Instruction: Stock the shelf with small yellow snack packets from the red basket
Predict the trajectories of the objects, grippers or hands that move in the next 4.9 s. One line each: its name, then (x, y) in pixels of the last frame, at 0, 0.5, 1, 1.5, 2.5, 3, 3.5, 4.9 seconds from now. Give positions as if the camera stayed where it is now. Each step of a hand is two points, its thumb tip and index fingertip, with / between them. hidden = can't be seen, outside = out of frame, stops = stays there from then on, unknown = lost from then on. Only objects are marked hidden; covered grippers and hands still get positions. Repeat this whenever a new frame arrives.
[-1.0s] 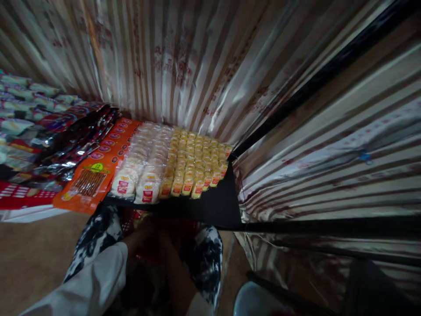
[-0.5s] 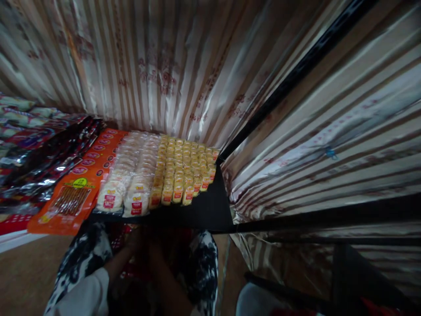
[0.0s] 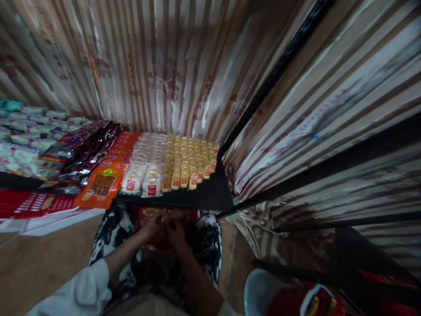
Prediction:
small yellow snack packet: hidden (183, 213) (211, 180) (226, 152) (219, 149) stops
left hand: (168, 225)/(166, 219) (183, 214)/(183, 208) (211, 179)/(211, 176) (225, 150)/(228, 146) (218, 150)/(219, 147) (220, 149)/(220, 148) (220, 166)/(225, 165) unknown
right hand: (168, 225)/(166, 220) (187, 216)/(186, 208) (216, 185)/(216, 176) (227, 162)/(231, 152) (226, 155)/(217, 156) (226, 154)/(217, 156) (226, 157)/(217, 160) unknown

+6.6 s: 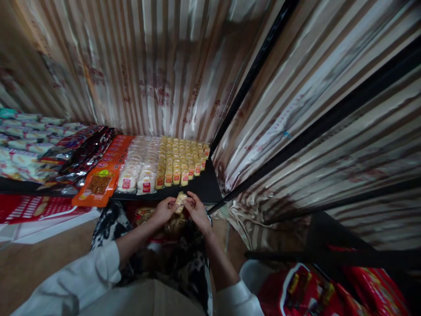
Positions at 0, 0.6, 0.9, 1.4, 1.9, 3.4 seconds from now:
small yellow snack packet: (180, 203) (195, 187) (200, 182) (208, 174) (214, 151) (210, 149)
left hand: (179, 205)/(178, 204) (195, 189)/(194, 186) (202, 182)/(203, 179) (208, 172)/(211, 168) (213, 150)/(217, 148) (210, 150)/(210, 149)
right hand: (183, 202)/(185, 193) (196, 193)/(197, 187) (205, 191)/(204, 184) (210, 180)/(210, 179) (216, 162)/(217, 159) (213, 153)/(210, 151)

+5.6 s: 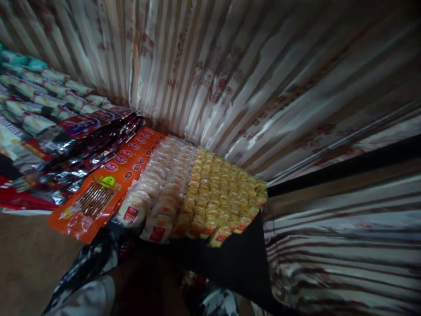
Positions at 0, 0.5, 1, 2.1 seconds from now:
small yellow snack packet: hidden hidden (149, 297) outside

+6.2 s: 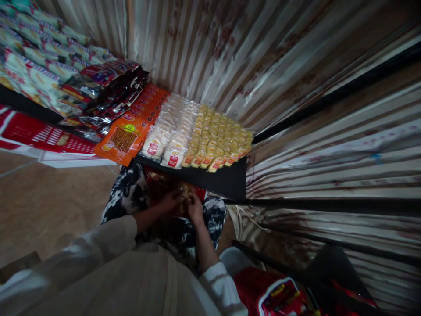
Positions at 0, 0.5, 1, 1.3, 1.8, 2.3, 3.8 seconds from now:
small yellow snack packet: (184, 191) (187, 200) (194, 203) (200, 205) (222, 197) (252, 173) (251, 156)
left hand: (184, 201)/(184, 194) (177, 199)/(184, 196) (191, 204)/(194, 201) (196, 204)/(199, 202) (218, 200)/(216, 194) (249, 184)/(251, 180) (253, 166)/(250, 158)
right hand: (189, 200)/(187, 194) (191, 204)/(190, 193) (203, 206)/(200, 201) (208, 208)/(202, 207) (225, 203)/(221, 196) (252, 178)/(254, 171) (250, 159)/(253, 153)

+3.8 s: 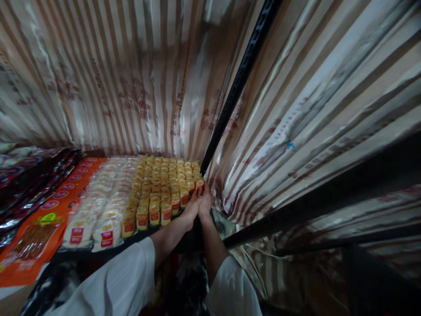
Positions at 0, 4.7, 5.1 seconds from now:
left hand: (201, 198)/(199, 189) outside/(135, 297) (126, 315)/(132, 296)
right hand: (201, 190)/(203, 182) (154, 294)/(166, 266) (150, 296)/(161, 267)

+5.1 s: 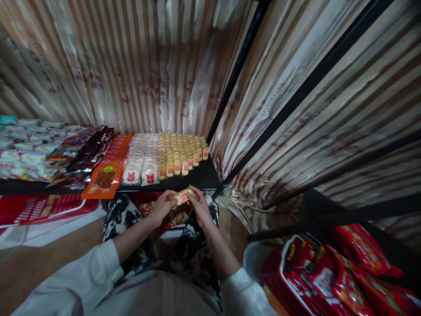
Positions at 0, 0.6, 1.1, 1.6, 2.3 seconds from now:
small yellow snack packet: (182, 197) (191, 177) (202, 148) (212, 138) (211, 141)
left hand: (177, 202)/(178, 197) (187, 171)/(188, 167) (199, 144)/(200, 139) (210, 136)/(212, 131) (210, 139)/(213, 139)
right hand: (189, 194)/(190, 189) (201, 175)/(197, 175) (209, 153)/(212, 151) (208, 154)/(209, 149) (208, 155)/(209, 149)

